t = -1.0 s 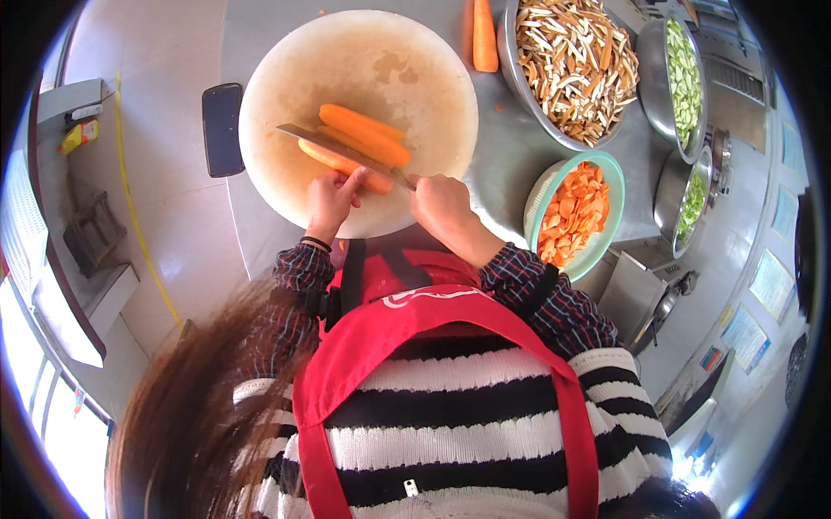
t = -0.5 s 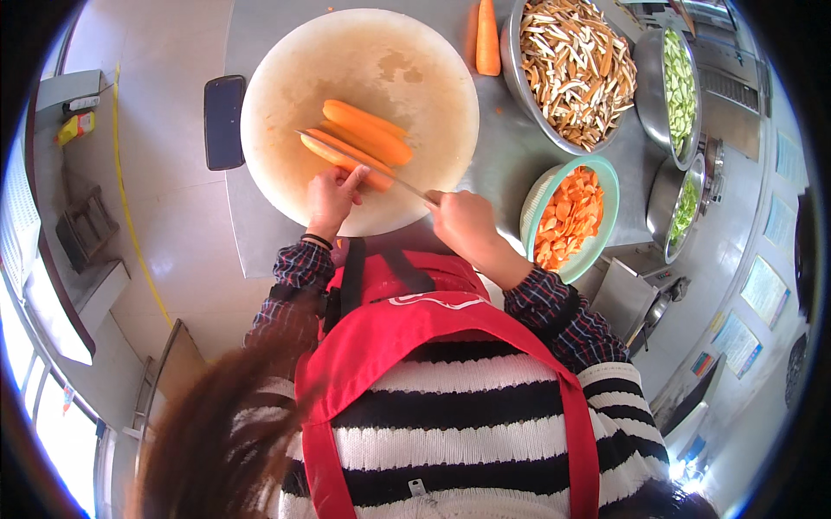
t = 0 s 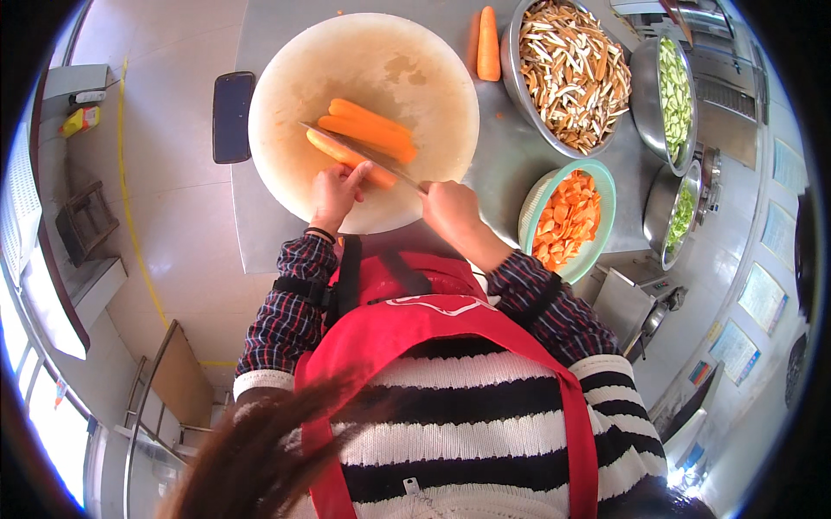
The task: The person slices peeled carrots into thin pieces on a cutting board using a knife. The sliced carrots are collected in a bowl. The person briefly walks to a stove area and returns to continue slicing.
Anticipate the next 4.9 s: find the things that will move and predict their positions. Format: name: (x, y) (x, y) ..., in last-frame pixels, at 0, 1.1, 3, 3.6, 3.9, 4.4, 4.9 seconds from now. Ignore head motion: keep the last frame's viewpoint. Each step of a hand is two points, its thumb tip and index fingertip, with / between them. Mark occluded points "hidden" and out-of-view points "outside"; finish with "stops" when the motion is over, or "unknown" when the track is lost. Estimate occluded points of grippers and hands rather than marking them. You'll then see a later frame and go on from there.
kitchen knife: (373, 157) (353, 159) (380, 163) (366, 155) (356, 149) (366, 152) (379, 159)
peeled carrot piece: (348, 157) (331, 159) (348, 152) stops
left hand: (368, 164)/(359, 184) (343, 158)/(342, 175) (364, 161)/(358, 179) stops
right hand: (418, 193)/(422, 195) (408, 200)/(410, 201) (428, 205)/(436, 207) (403, 189)/(411, 191) (398, 185)/(409, 188) (407, 193)/(418, 194) (424, 202)/(433, 203)

